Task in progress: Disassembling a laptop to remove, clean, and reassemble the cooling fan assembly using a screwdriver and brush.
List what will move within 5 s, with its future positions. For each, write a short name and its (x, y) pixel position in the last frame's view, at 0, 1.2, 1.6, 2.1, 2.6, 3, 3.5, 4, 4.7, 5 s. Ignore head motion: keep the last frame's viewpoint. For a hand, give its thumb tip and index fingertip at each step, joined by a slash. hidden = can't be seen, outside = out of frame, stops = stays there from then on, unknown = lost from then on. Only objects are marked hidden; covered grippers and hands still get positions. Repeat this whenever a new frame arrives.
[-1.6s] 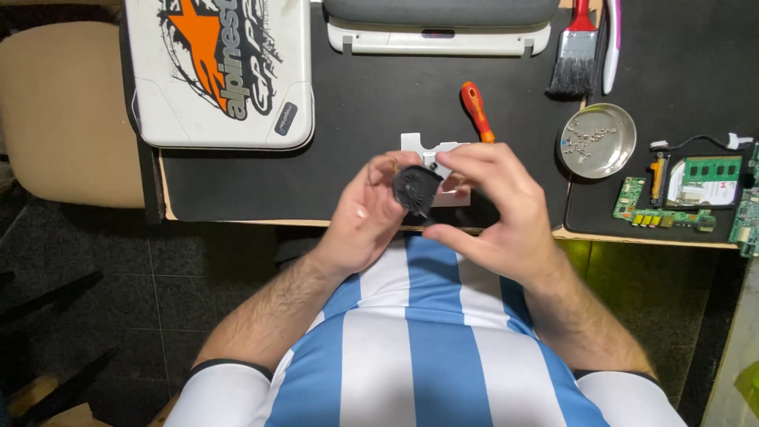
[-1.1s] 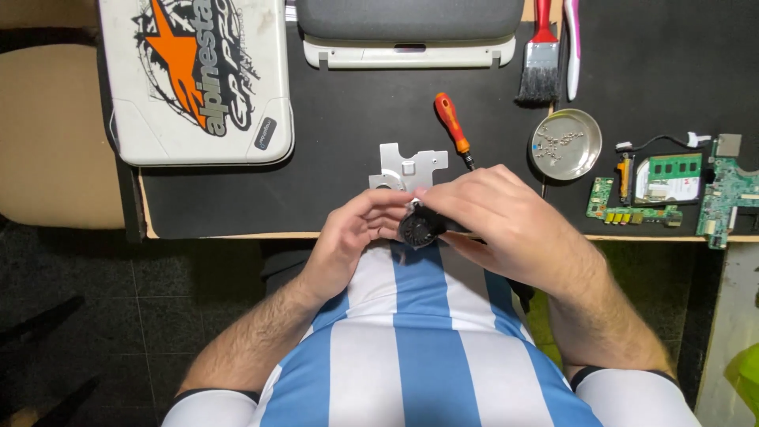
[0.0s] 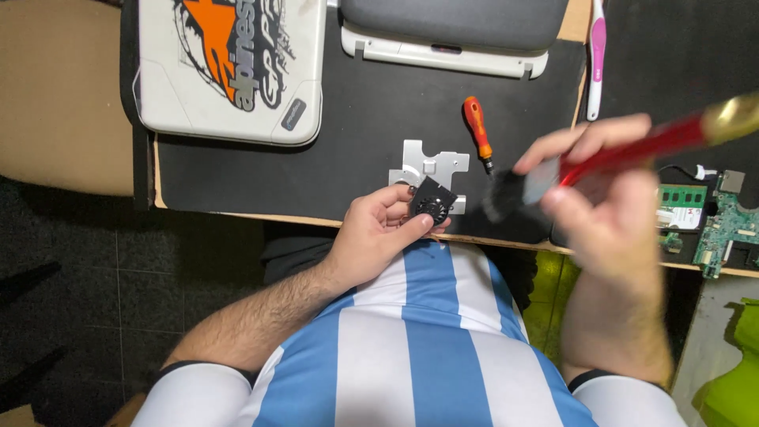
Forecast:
small black cooling fan: (433, 203) (437, 214) (439, 216) (439, 223) (434, 215) (433, 218) (434, 222) (430, 211) stops
red-handled paintbrush: (611, 160) (539, 227) (574, 224) (553, 221) (540, 230) (564, 235) (552, 223) (529, 239) (529, 228) (527, 220)
left hand: (431, 220)/(437, 203) (436, 231)/(440, 215) (431, 227)/(436, 219) (426, 225)/(435, 225) (432, 230)/(437, 217) (419, 226)/(427, 220) (416, 222)/(420, 227) (431, 234)/(431, 216) (416, 226)/(421, 226) (427, 214)/(434, 225)
right hand: (547, 190)/(582, 156) (500, 216)/(500, 218) (530, 212)/(531, 211) (516, 204)/(515, 209) (501, 216)/(501, 218) (520, 228)/(519, 237) (512, 207)/(512, 208) (484, 226)/(486, 229) (480, 222)/(486, 226) (486, 209)/(488, 214)

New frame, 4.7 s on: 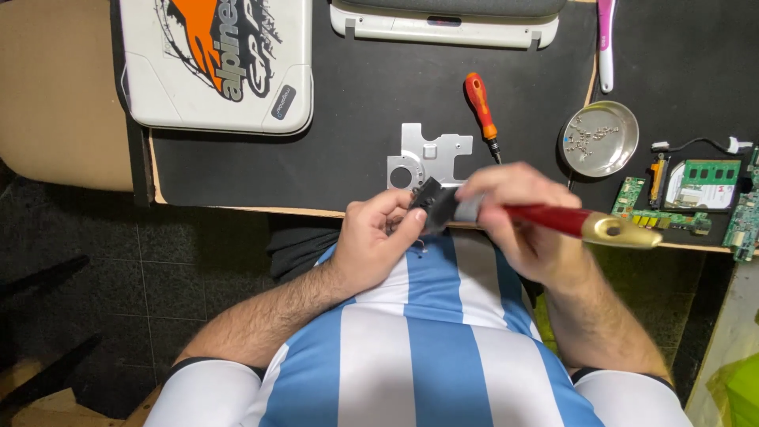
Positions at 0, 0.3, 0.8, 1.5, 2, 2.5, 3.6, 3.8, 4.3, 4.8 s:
red-handled paintbrush: (528, 215) (526, 206) (558, 233) (542, 207) (525, 213) (538, 222) (529, 227) (547, 199) (532, 193) (531, 203)
left hand: (415, 213)/(421, 214) (424, 201)/(432, 213) (403, 196)/(405, 208) (422, 204)/(432, 203) (413, 203)/(417, 211) (420, 219)/(423, 204) (427, 222)/(429, 206) (419, 209)/(429, 204) (415, 199)/(426, 200) (421, 210)/(432, 205)
right hand: (475, 210)/(484, 213) (482, 196)/(486, 200) (517, 236)/(511, 227) (501, 187)/(497, 185) (476, 209)/(479, 210) (478, 219)/(482, 217) (475, 222)/(476, 223) (496, 182)/(497, 186) (491, 173)/(494, 175) (487, 186)/(488, 186)

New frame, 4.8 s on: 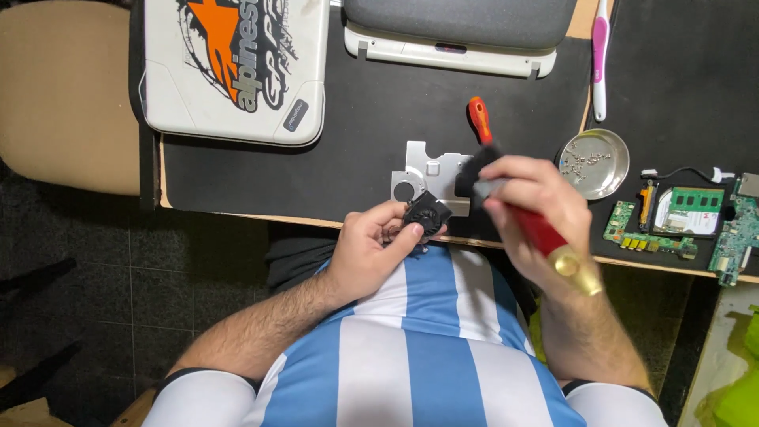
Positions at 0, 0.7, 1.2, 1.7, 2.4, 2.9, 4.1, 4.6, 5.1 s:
small black cooling fan: (427, 215) (420, 209) (425, 211) (422, 210) (425, 210) (425, 209) (423, 209) (402, 200) (416, 225)
red-handled paintbrush: (529, 221) (549, 232) (539, 239) (559, 229) (524, 222) (539, 248) (572, 133) (548, 102) (551, 97)
left hand: (423, 223)/(432, 220) (402, 214)/(409, 217) (410, 225)/(418, 216) (405, 218)/(412, 218) (419, 216)/(429, 212) (407, 213)/(414, 215) (414, 219)/(428, 209) (400, 215)/(391, 186) (403, 231)/(408, 183)
right hand: (487, 203)/(489, 203) (504, 228)/(503, 227) (486, 238)/(488, 247) (515, 221)/(510, 217) (481, 201)/(482, 199) (488, 248)/(486, 243) (548, 116)/(552, 102) (558, 101)/(535, 82) (445, 217)/(440, 202)

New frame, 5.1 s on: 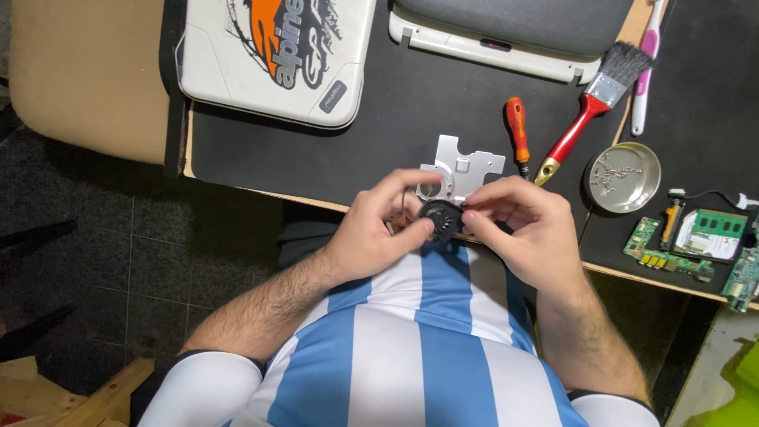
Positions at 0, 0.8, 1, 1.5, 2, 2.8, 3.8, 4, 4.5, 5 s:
small black cooling fan: (441, 221) (427, 207) (422, 210) (394, 178) (395, 169) (420, 167) stops
silver metal heatsink plate: (461, 171) (461, 171) (461, 171) (463, 174) (461, 174) (462, 177) (463, 174) (462, 173) (463, 172) (477, 168)
left hand: (428, 225)/(438, 177) (430, 228)/(427, 185) (432, 232)/(431, 187) (394, 206)/(400, 161) (396, 201)/(396, 159) (430, 215)/(426, 163) (434, 212)/(426, 165) (434, 212)/(426, 163) (437, 209)/(427, 163) (428, 200)/(433, 174)
right hand: (471, 216)/(468, 200) (447, 228)/(453, 210) (443, 230)/(447, 212) (482, 206)/(491, 171) (478, 212)/(480, 169) (476, 212)/(486, 153) (470, 223)/(461, 180) (466, 221)/(458, 178) (462, 225)/(472, 163) (496, 183)/(595, 122)

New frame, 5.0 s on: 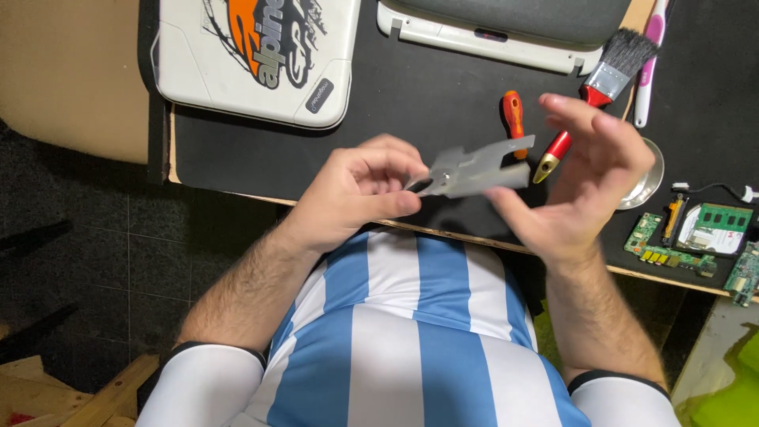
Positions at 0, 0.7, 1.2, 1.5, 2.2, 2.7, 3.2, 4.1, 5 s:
small black cooling fan: (403, 182) (403, 182) (386, 185) (379, 186) (404, 196) (419, 197) (421, 193) (422, 196) (425, 198)
silver metal heatsink plate: (471, 171) (433, 155) (451, 135) (473, 128) (446, 160) (451, 154) (454, 152) stops
left hand: (420, 204)/(426, 176) (385, 201)/(421, 205) (379, 203)/(402, 193) (385, 206)/(379, 158) (400, 206)/(402, 167) (416, 217)/(416, 169) (415, 215)/(414, 168) (409, 205)/(410, 171) (414, 209)/(414, 175)
right hand: (491, 186)/(596, 123) (447, 186)/(461, 171) (464, 178)/(481, 163) (490, 170)/(502, 154) (467, 197)/(471, 184) (467, 190)/(478, 169) (467, 187)/(480, 167) (466, 189)/(482, 170) (472, 191)/(501, 176)

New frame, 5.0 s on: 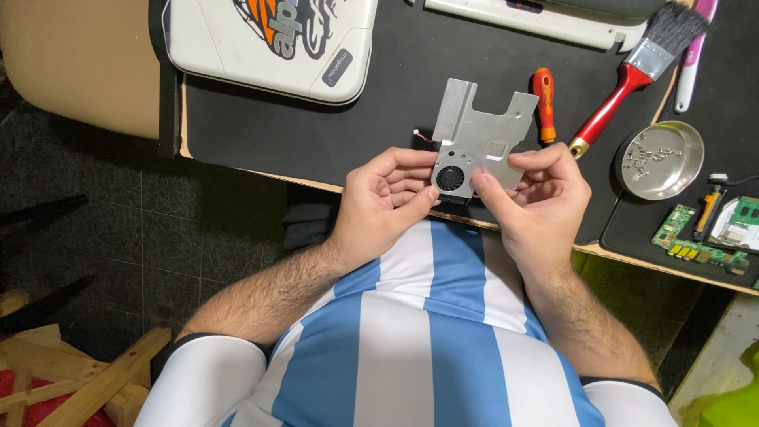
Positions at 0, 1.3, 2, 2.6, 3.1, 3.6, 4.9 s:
small black cooling fan: (451, 179) (450, 179) (452, 178) (450, 179) (449, 182) (443, 181) (423, 161)
silver metal heatsink plate: (480, 139) (479, 135) (479, 135) (478, 136) (478, 139) (470, 140) (441, 125)
left hand: (433, 192)/(434, 157) (436, 191)/(430, 159) (437, 193)/(432, 161) (437, 192)/(431, 162) (435, 197)/(429, 164) (443, 194)/(424, 149) (428, 170)/(423, 172)
right hand: (494, 175)/(526, 160) (477, 186)/(518, 156) (474, 187)/(519, 155) (475, 186)/(519, 155) (474, 190)/(515, 159) (468, 191)/(509, 162) (441, 174)/(473, 129)

